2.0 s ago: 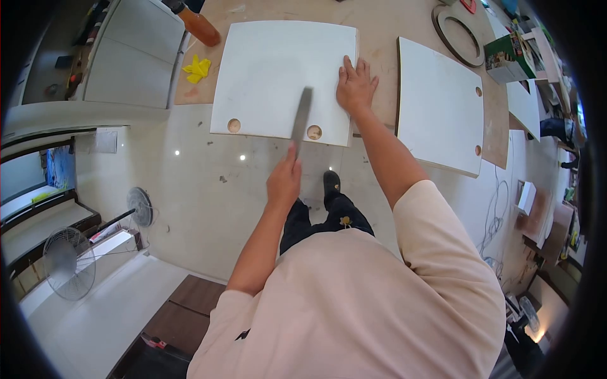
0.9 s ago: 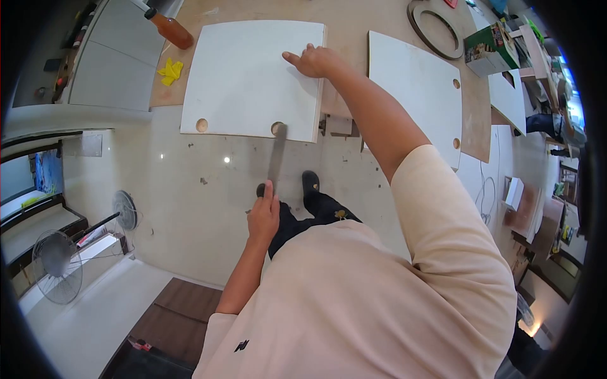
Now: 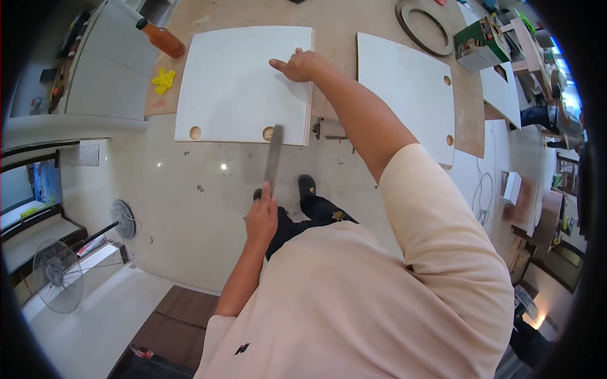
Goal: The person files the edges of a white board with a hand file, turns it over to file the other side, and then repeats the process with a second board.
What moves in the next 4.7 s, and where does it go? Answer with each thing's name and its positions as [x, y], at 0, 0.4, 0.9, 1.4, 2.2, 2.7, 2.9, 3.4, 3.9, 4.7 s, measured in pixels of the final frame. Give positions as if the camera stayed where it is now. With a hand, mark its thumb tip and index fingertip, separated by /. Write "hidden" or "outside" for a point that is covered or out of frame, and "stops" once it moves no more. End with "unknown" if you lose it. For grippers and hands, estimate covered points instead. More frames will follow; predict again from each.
flat metal hand file: [272, 161] [283, 144] [267, 145] [239, 139] [218, 119] [198, 117] [181, 151] [180, 143] [183, 124] [183, 139]
left hand: [277, 198]/[271, 179] [281, 183]/[274, 163] [265, 184]/[258, 164] [238, 179]/[230, 160] [216, 152]/[211, 132] [195, 155]/[191, 136] [181, 188]/[175, 170] [182, 180]/[175, 162] [184, 161]/[179, 143] [185, 177]/[179, 159]
right hand: [272, 62]/[290, 61] [270, 64]/[291, 62] [275, 64]/[292, 55] [276, 62]/[277, 57] [269, 74]/[296, 57] [266, 68]/[304, 61] [269, 68]/[309, 64] [269, 65]/[309, 61] unknown

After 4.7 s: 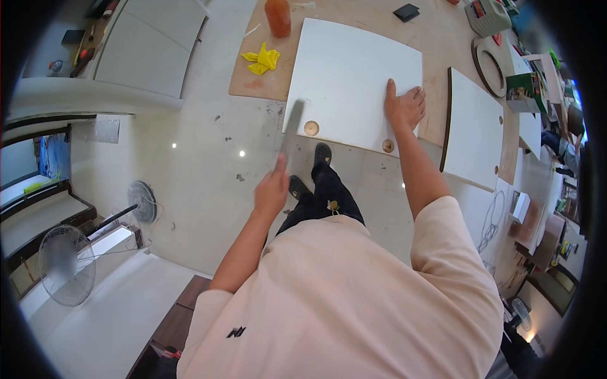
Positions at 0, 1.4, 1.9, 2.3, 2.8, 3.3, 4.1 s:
flat metal hand file: [290, 133] [299, 147] [293, 135] [284, 137] [290, 122] [305, 102] [292, 109]
left hand: [287, 175]/[284, 154] [294, 188]/[291, 167] [291, 174]/[289, 153] [283, 176]/[278, 154] [286, 162]/[283, 140] [299, 142]/[297, 120] [287, 150]/[285, 129]

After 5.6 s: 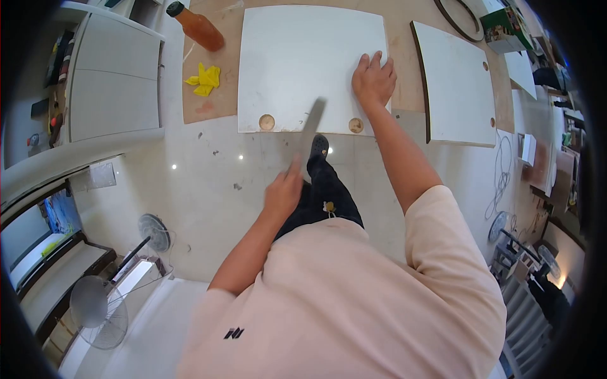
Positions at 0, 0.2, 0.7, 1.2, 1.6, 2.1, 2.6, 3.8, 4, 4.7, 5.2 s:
flat metal hand file: [308, 132] [325, 113] [298, 123] [281, 135] [282, 124] [251, 142] [261, 123] [269, 122] [259, 127] [205, 176] [284, 110]
left hand: [300, 177]/[297, 153] [313, 156]/[312, 130] [293, 167]/[287, 144] [278, 180]/[272, 159] [279, 172]/[273, 150] [261, 179]/[252, 159] [268, 168]/[259, 148] [272, 167]/[265, 146] [262, 172]/[252, 152] [212, 213]/[201, 198] [277, 156]/[271, 134]
right hand: [364, 59]/[379, 54] [365, 53]/[379, 53] [360, 53]/[379, 53] [356, 52]/[380, 53] [354, 53]/[380, 54] [354, 53]/[381, 54] [350, 55]/[379, 55] [347, 56]/[378, 52] [319, 78]/[346, 56] [302, 115]/[317, 88] [325, 83]/[349, 63]

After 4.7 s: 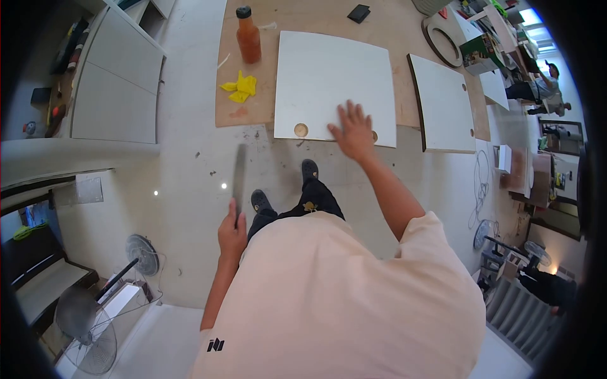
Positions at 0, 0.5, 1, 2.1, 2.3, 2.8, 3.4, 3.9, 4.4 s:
flat metal hand file: [238, 177] [318, 121] [302, 134] [203, 195] [264, 156] [445, 196] [338, 160] [336, 158] [370, 148]
left hand: [242, 215]/[232, 199] [309, 160]/[306, 140] [298, 170]/[293, 152] [207, 224]/[196, 206] [254, 194]/[243, 164] [360, 114]/[358, 88] [335, 96]/[340, 74] unknown
right hand: [330, 127]/[342, 105] [348, 101]/[365, 86] [351, 101]/[367, 86] [310, 146]/[315, 139] [318, 176]/[319, 156] [441, 197]/[430, 188] [320, 189]/[333, 178] [323, 187]/[333, 172] [349, 165]/[363, 162]

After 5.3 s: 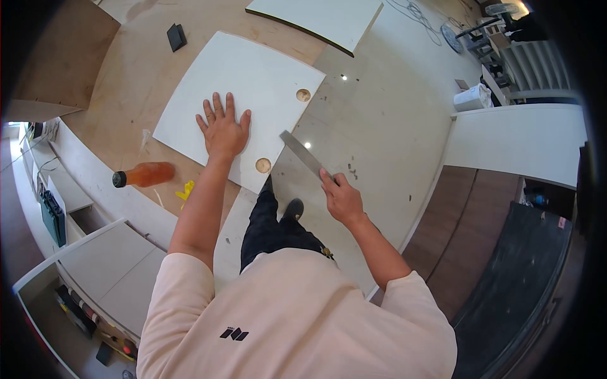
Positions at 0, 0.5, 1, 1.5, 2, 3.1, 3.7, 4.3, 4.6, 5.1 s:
flat metal hand file: [305, 156] [295, 143] [282, 116] [283, 120] [288, 153] [317, 143] [288, 94] [305, 134] [293, 120] [286, 127]
right hand: [324, 188]/[320, 172] [313, 173]/[308, 156] [302, 146]/[297, 130] [304, 157]/[298, 141] [305, 177]/[300, 161] [337, 170]/[332, 153] [312, 125]/[306, 111] [327, 155]/[320, 141] [322, 149]/[314, 135] [311, 152]/[303, 138]

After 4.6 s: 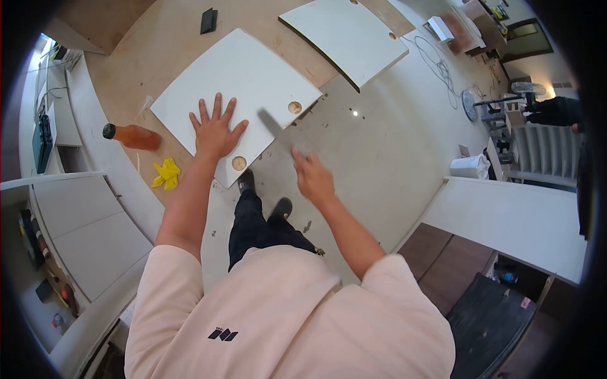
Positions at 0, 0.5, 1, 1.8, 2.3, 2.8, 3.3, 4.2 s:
flat metal hand file: [280, 134] [272, 138] [279, 104] [299, 135] [295, 137] [280, 109] [285, 93] [320, 130]
right hand: [297, 169]/[294, 154] [287, 169]/[284, 153] [290, 135]/[289, 119] [312, 163]/[310, 147] [309, 171]/[307, 155] [296, 146]/[294, 128] [299, 125]/[298, 109] [325, 163]/[328, 146]

